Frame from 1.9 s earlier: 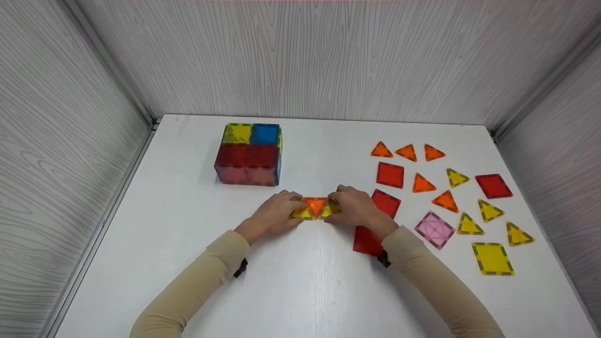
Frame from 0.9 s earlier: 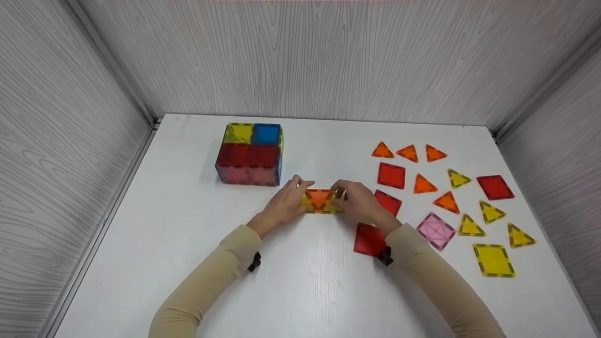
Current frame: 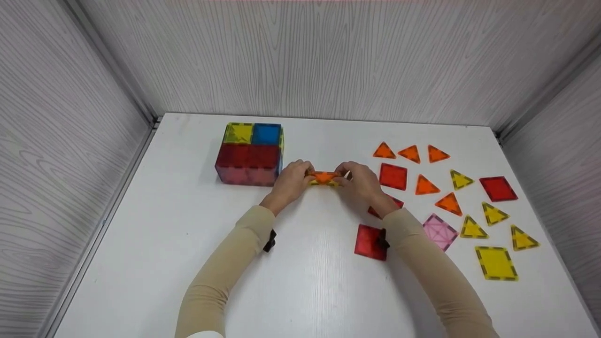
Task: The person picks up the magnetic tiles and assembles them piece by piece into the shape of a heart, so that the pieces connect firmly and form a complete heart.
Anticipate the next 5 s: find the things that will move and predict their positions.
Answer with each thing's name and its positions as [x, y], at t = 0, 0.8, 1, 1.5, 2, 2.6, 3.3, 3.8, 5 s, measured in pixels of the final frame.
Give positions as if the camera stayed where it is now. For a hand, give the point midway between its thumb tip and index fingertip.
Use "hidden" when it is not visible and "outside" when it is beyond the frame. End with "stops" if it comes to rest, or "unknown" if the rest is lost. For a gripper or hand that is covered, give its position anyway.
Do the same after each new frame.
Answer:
orange triangle tile: [426, 186] [426, 186] [426, 186] [425, 186] [404, 191] [327, 209] [317, 217] stops
left hand: [311, 172] [311, 169] [311, 168] [308, 169] [308, 169] [307, 169] [306, 170] [313, 205] [316, 217]
right hand: [330, 174] [385, 174] [409, 176] [414, 182] [391, 187] [319, 210] [322, 213] [407, 194] [431, 196]

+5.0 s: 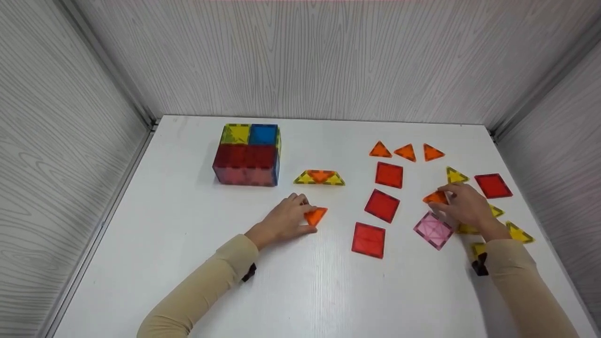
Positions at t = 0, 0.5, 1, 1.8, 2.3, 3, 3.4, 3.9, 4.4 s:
orange triangle tile: [437, 198] [384, 197] [334, 216] stops
orange triangle tile: [380, 150] [380, 150] [380, 150] [380, 150] [380, 150] [371, 152] [361, 159] [356, 160] [363, 165]
right hand: [427, 194] [377, 193] [328, 211] [328, 210] [368, 165] [359, 159] [351, 163] [347, 159] [352, 166]

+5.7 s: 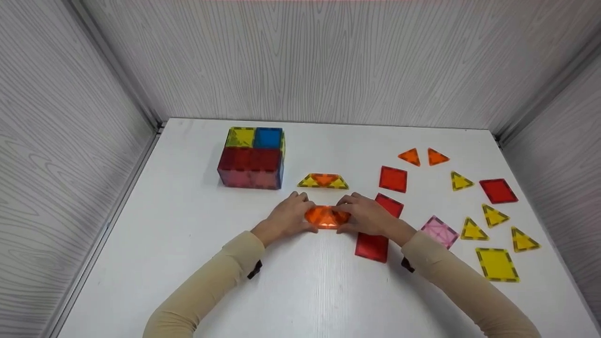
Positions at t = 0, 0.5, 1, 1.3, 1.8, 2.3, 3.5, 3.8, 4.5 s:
orange triangle tile: [316, 215] [315, 212] [313, 203] [312, 199] stops
orange triangle tile: [328, 220] [327, 215] [325, 202] [324, 197] stops
orange triangle tile: [339, 215] [339, 213] [337, 202] stops
orange triangle tile: [410, 157] [410, 157] [410, 157] [410, 157] [410, 157] [409, 155] [424, 176] [424, 177] [402, 189]
left hand: [313, 215] [312, 212] [304, 199] [304, 194] [301, 194] [297, 198] stops
right hand: [329, 216] [334, 215] [336, 200] [334, 193] [344, 186] [395, 158] [413, 172] [412, 175] [388, 185]

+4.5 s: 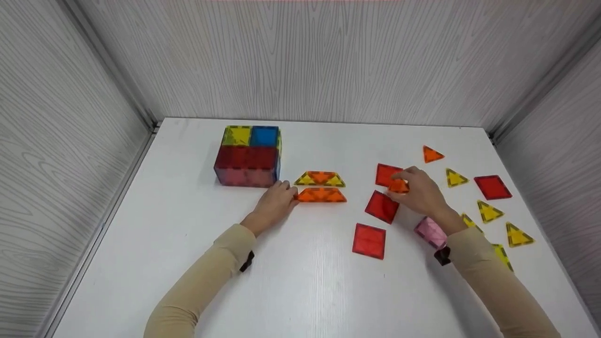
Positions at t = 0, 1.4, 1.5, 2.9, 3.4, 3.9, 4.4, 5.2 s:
orange triangle tile: [398, 186] [307, 241] [307, 241] [309, 244] [301, 229] [303, 223] [306, 223] [311, 222]
yellow triangle tile: [470, 223] [470, 223] [470, 223] [468, 226] [418, 214] [336, 225] [329, 226] [325, 226]
left hand: [293, 194] [293, 194] [292, 196] [307, 242] [301, 229] [303, 223] [306, 223] [312, 222]
right hand: [384, 182] [301, 242] [307, 239] [451, 221] [403, 211] [324, 223] stops

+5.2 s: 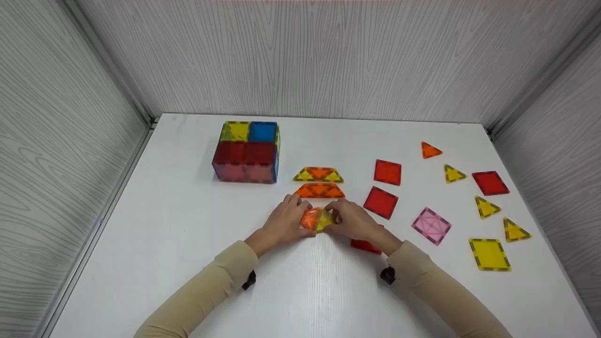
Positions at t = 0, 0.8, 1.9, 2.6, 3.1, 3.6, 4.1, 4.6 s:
orange triangle tile: [310, 218] [301, 217] [294, 217] [296, 218] [302, 218] [304, 220] [305, 221] [303, 213]
yellow triangle tile: [323, 222] [317, 221] [309, 221] [312, 222] [316, 223] [319, 225] [319, 225] [318, 214]
yellow triangle tile: [486, 207] [486, 207] [486, 207] [419, 203] [351, 214] [331, 220] [331, 220] [331, 215]
left hand: [310, 217] [301, 217] [294, 216] [296, 217] [301, 218] [304, 218] [303, 220] [300, 214]
right hand: [320, 216] [345, 210] [476, 208] [414, 204] [347, 215] [326, 222] [328, 222] [330, 213]

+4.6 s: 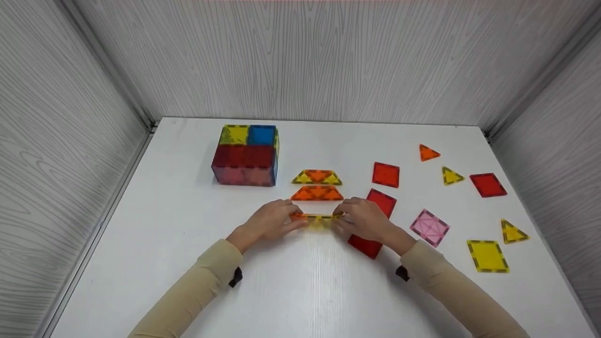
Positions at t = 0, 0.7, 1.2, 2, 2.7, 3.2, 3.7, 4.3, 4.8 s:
orange triangle tile: [428, 153] [428, 153] [428, 153] [426, 154] [415, 175] [417, 176] [408, 195] [337, 231] [304, 251]
right hand: [329, 215] [329, 208] [381, 179] [413, 164] [408, 181] [406, 175] [399, 194] [332, 234] [299, 254]

